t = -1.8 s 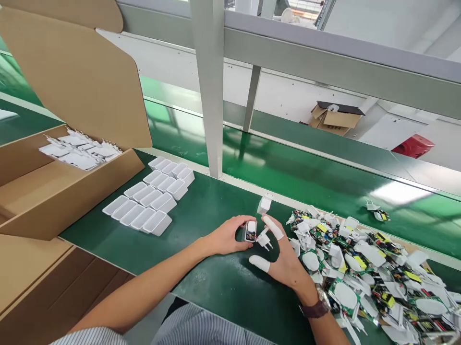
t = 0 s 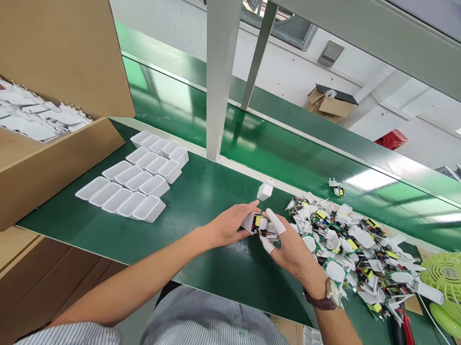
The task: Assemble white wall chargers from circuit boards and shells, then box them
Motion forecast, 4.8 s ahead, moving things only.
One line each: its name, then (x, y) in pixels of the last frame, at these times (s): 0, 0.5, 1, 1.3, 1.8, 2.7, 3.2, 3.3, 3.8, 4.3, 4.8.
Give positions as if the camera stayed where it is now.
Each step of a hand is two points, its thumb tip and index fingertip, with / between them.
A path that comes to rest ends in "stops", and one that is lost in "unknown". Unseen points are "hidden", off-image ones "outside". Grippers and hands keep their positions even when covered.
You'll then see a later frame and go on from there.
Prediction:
white charger shell: (249, 222) (254, 218) (249, 217) (250, 215) (250, 213) (252, 211) (257, 217) (252, 215) (249, 218) (250, 215) (252, 184)
circuit board with plug cap: (261, 224) (257, 224) (246, 218) (247, 214) (251, 205) hidden hidden hidden (252, 214) (257, 210) hidden
left hand: (251, 232)/(260, 203) (250, 235)/(258, 203) (246, 221)/(254, 198) (250, 220)/(249, 189) (244, 208)/(246, 190) (255, 230)/(252, 191) (260, 230)/(256, 197) (256, 227)/(256, 197) (253, 225)/(266, 213) (258, 226)/(263, 225) (256, 191)/(258, 184)
right hand: (267, 237)/(267, 208) (269, 230)/(264, 213) (256, 226)/(252, 212) (257, 224)/(252, 210) (253, 221)/(249, 208) (262, 210)/(255, 204) (264, 214)/(251, 214) (263, 214)/(254, 211) (242, 227)/(253, 199) (242, 227)/(254, 197) (260, 214)/(272, 194)

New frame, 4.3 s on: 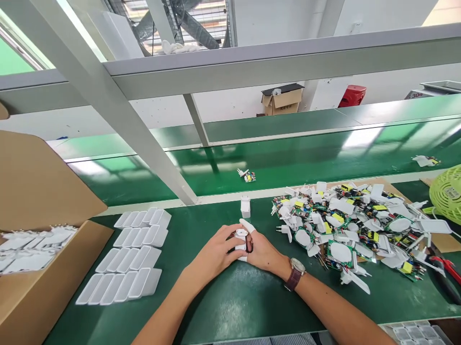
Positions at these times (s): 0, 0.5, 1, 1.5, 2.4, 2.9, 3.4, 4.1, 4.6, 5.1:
white charger shell: (241, 241) (231, 211) (245, 211) stops
white charger shell: (148, 282) (148, 282) (148, 282) (148, 282) (136, 296) (227, 245) stops
circuit board with plug cap: (248, 176) (248, 176) (238, 174) (210, 180) (242, 261) (245, 253) (220, 254) (213, 256) stops
left hand: (243, 251)/(249, 247) (234, 216)/(235, 209) (235, 179)/(234, 176) (221, 185)/(217, 175) (137, 303)/(135, 302) (232, 259)/(231, 249) (237, 257)/(229, 227) stops
right hand: (236, 257)/(238, 222) (246, 236)/(252, 211) (256, 226)/(256, 214) (252, 239)/(254, 221) (257, 260)/(250, 237) (267, 254)/(257, 235) (253, 258)/(240, 238) (251, 259)/(232, 238) stops

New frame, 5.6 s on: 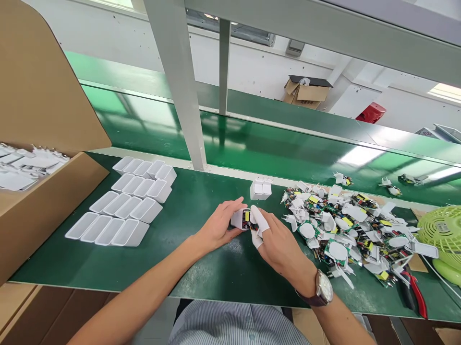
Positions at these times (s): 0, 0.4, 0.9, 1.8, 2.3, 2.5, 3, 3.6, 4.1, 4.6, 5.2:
white charger shell: (238, 218) (239, 220) (246, 223) (244, 220) (244, 224) (242, 226) (241, 223) (247, 229) (249, 223) (244, 223) (250, 187)
circuit board with plug cap: (249, 219) (249, 221) (244, 219) (243, 210) (238, 227) (239, 222) (236, 219) (243, 218) (248, 217) (246, 217) hidden
left hand: (243, 228)/(244, 200) (246, 230)/(246, 201) (242, 227)/(244, 198) (240, 217)/(240, 193) (249, 245)/(236, 193) (245, 228)/(242, 197) (238, 217)/(240, 196) (254, 251)/(247, 207) (245, 230)/(252, 221) (248, 237)/(252, 226) (255, 173)/(249, 175)
right hand: (263, 233)/(247, 210) (261, 233)/(247, 212) (261, 229)/(254, 216) (253, 229)/(245, 217) (255, 233)/(245, 220) (251, 231)/(243, 218) (249, 231)/(242, 219) (252, 221)/(243, 226) (247, 231)/(254, 209) (243, 236)/(246, 203) (270, 211)/(269, 197)

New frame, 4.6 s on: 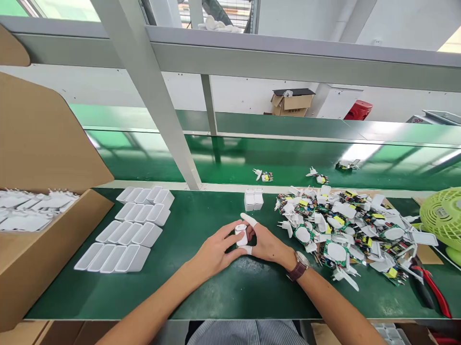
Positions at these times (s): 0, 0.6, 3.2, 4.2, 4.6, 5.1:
white charger shell: (241, 236) (244, 203) stops
white charger shell: (165, 198) (165, 198) hidden (158, 206) (223, 233) (231, 234)
circuit board with plug cap: hidden hidden (318, 147) (230, 253) (245, 252) (245, 234)
left hand: (243, 249)/(246, 237) (243, 186)/(240, 188) (326, 144)/(315, 145) (169, 219)/(168, 224) (235, 247)/(226, 236) (238, 243)/(237, 220)
right hand: (240, 249)/(240, 216) (263, 220)/(259, 207) (240, 241)/(241, 236) (235, 267)/(232, 246) (254, 259)/(246, 242) (255, 247)/(248, 229)

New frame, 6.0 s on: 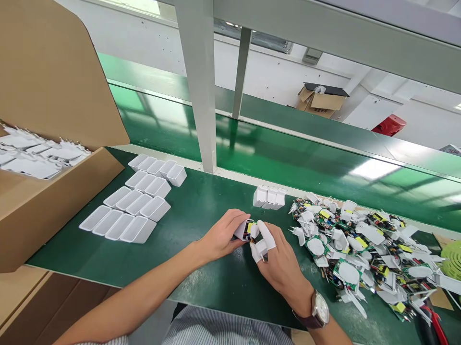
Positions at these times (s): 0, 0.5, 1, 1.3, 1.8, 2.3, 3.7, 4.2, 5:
white charger shell: (242, 229) (242, 229) (241, 229) (244, 233) (242, 232) (241, 229) (250, 231) (250, 233) (260, 224)
circuit board with plug cap: (252, 230) (251, 229) (250, 229) (248, 240) (241, 225) (243, 221) hidden hidden (247, 220)
left hand: (246, 239)/(252, 217) (247, 239)/(250, 216) (248, 239)/(251, 216) (246, 244)/(255, 221) (246, 247)/(242, 206) (246, 253)/(239, 203) (254, 251)/(250, 217) (253, 256)/(249, 218) (250, 256)/(241, 201)
right hand: (261, 246)/(258, 221) (260, 243)/(258, 217) (258, 244)/(255, 219) (263, 242)/(255, 227) (254, 247)/(251, 228) (251, 240)/(244, 228) (257, 227)/(245, 225) (255, 228)/(242, 229) (258, 233)/(251, 222)

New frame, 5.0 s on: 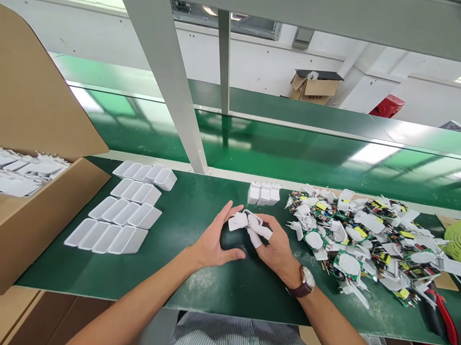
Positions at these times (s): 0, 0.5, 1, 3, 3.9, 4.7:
white charger shell: (254, 223) (241, 234) (239, 234) (244, 213) (245, 192) (245, 192)
circuit board with plug cap: (238, 221) hidden hidden (243, 206) hidden hidden
white charger shell: (166, 179) (166, 179) (166, 179) (166, 179) (162, 178) (234, 216)
left hand: (243, 259)/(230, 202) (248, 255)/(237, 214) (246, 255)/(237, 214) (243, 219)/(238, 210) (169, 183)/(160, 184) (239, 233)/(242, 215)
right hand: (252, 232)/(244, 223) (250, 230)/(242, 228) (248, 230)/(240, 229) (235, 243)/(243, 209) (244, 245)/(240, 225) (345, 208)/(335, 189)

